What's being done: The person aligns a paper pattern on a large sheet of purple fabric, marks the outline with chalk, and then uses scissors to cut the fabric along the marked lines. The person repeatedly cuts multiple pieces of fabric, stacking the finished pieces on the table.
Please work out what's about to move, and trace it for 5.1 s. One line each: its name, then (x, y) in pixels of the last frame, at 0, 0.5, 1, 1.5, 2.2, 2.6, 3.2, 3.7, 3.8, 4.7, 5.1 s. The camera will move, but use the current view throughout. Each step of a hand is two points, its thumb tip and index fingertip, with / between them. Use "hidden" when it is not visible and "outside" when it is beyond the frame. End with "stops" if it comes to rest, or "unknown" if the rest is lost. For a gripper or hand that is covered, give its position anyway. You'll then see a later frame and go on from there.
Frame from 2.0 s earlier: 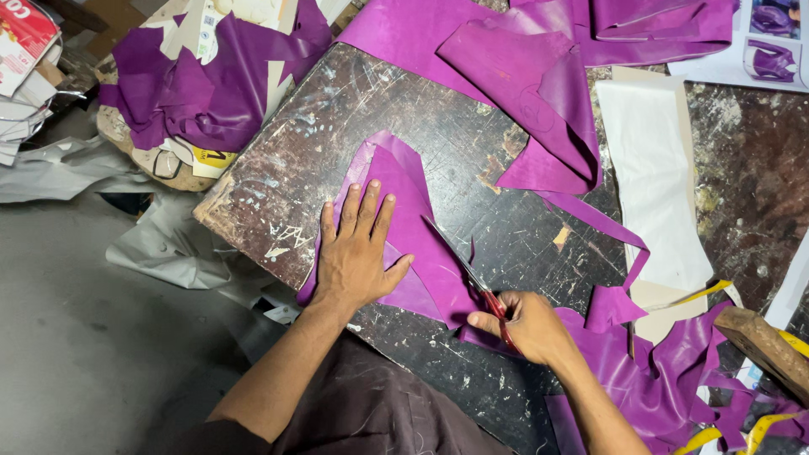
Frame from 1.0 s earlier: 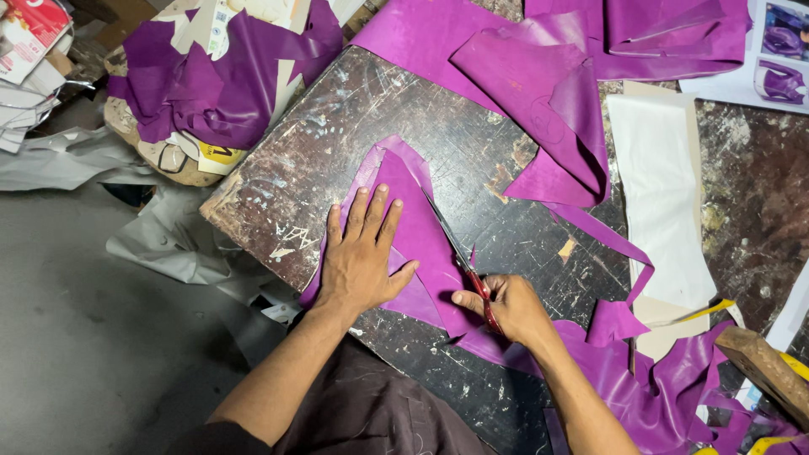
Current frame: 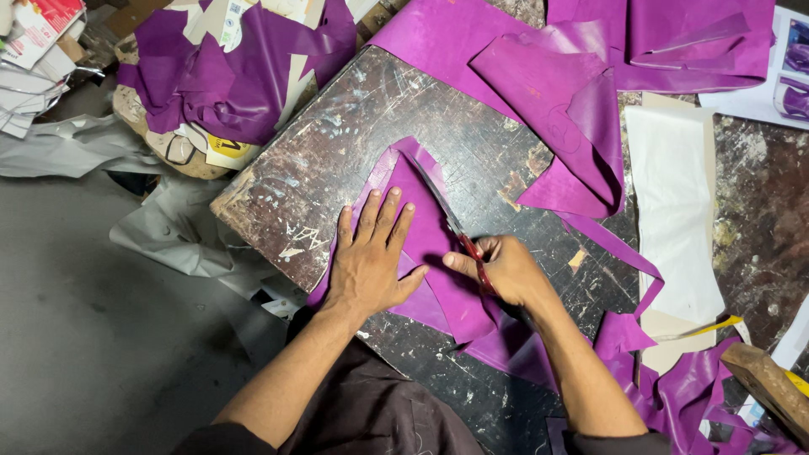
red-handled scissors: (458, 231) (460, 203) (514, 389) (486, 454) (490, 414) (496, 418) (484, 401) (477, 392) (475, 389) (469, 360) (467, 354)
thin purple fabric strip: (431, 168) (429, 163) (481, 157) stops
jagged purple fabric scrap: (537, 360) (537, 360) (561, 365) (576, 360) stops
left hand: (425, 267)/(407, 203) (424, 269)/(407, 203) (423, 268)/(408, 204) (424, 266)/(405, 203) (424, 267)/(408, 200) (428, 268)/(415, 202) (442, 285)/(443, 226) unknown
right hand: (446, 262)/(483, 278) (455, 236)/(481, 245) (515, 412)/(509, 437) outside (508, 447)/outside (509, 451)/outside (488, 436)/outside (473, 425)/(494, 441) (470, 423)/(492, 440) (463, 392)/(492, 410) (461, 392)/(490, 408)

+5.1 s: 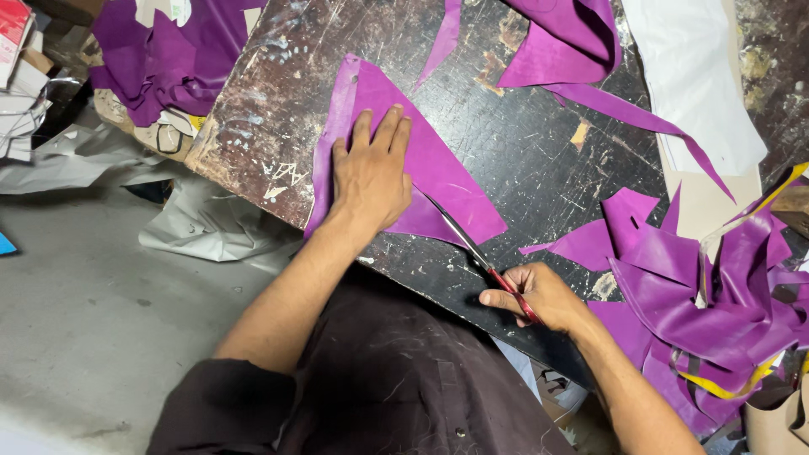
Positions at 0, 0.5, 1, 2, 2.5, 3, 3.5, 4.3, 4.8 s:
red-handled scissors: (483, 262) (475, 245) (469, 231) (467, 195) (458, 184) (392, 257) (345, 251) (350, 233) (355, 209)
wide purple fabric offcut: (322, 202) (322, 202) (322, 202) (322, 202) (322, 202) (322, 202) (322, 202) (330, 180) (328, 172)
left hand: (397, 177)/(405, 121) (377, 123)/(408, 117) (360, 139)/(412, 123) (382, 131)/(406, 122) (376, 135)/(409, 122) (387, 129)/(413, 135) (377, 125)/(412, 141) (316, 143)/(335, 139) (317, 139)/(332, 137)
right hand: (484, 299)/(516, 309) (479, 278)/(509, 286) (476, 260)/(496, 271) (478, 223)/(506, 220) (467, 214)/(506, 198) (389, 282)/(404, 310) (315, 277)/(325, 308) (326, 255)/(332, 287) (330, 228)/(336, 262)

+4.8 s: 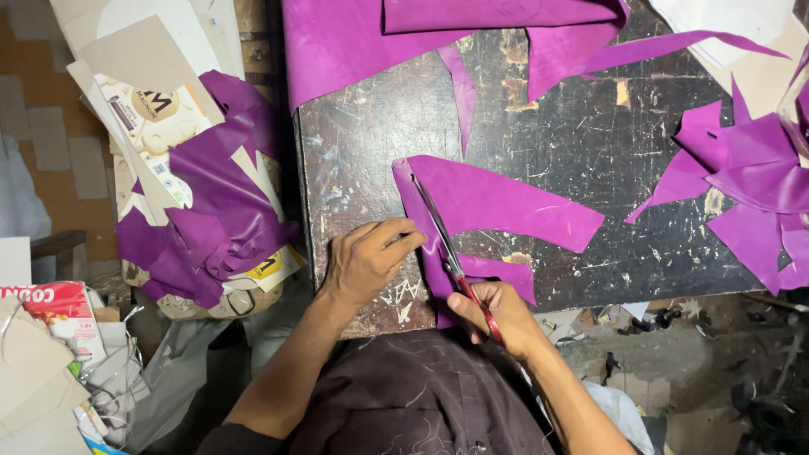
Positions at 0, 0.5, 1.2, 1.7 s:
red-handled scissors: (455, 270) (440, 243) (638, 145) (638, 145)
curved purple fabric panel: (497, 200) (497, 200) (485, 192) (465, 163)
wide purple fabric offcut: (439, 268) (432, 259) (164, 176) (117, 224)
left hand: (404, 244)/(420, 236) (398, 255)/(416, 245) (111, 188)/(101, 176) (96, 222)/(85, 218)
right hand: (451, 302)/(474, 325) (441, 279)/(460, 294) (536, 192)/(548, 166) (545, 172)/(554, 156)

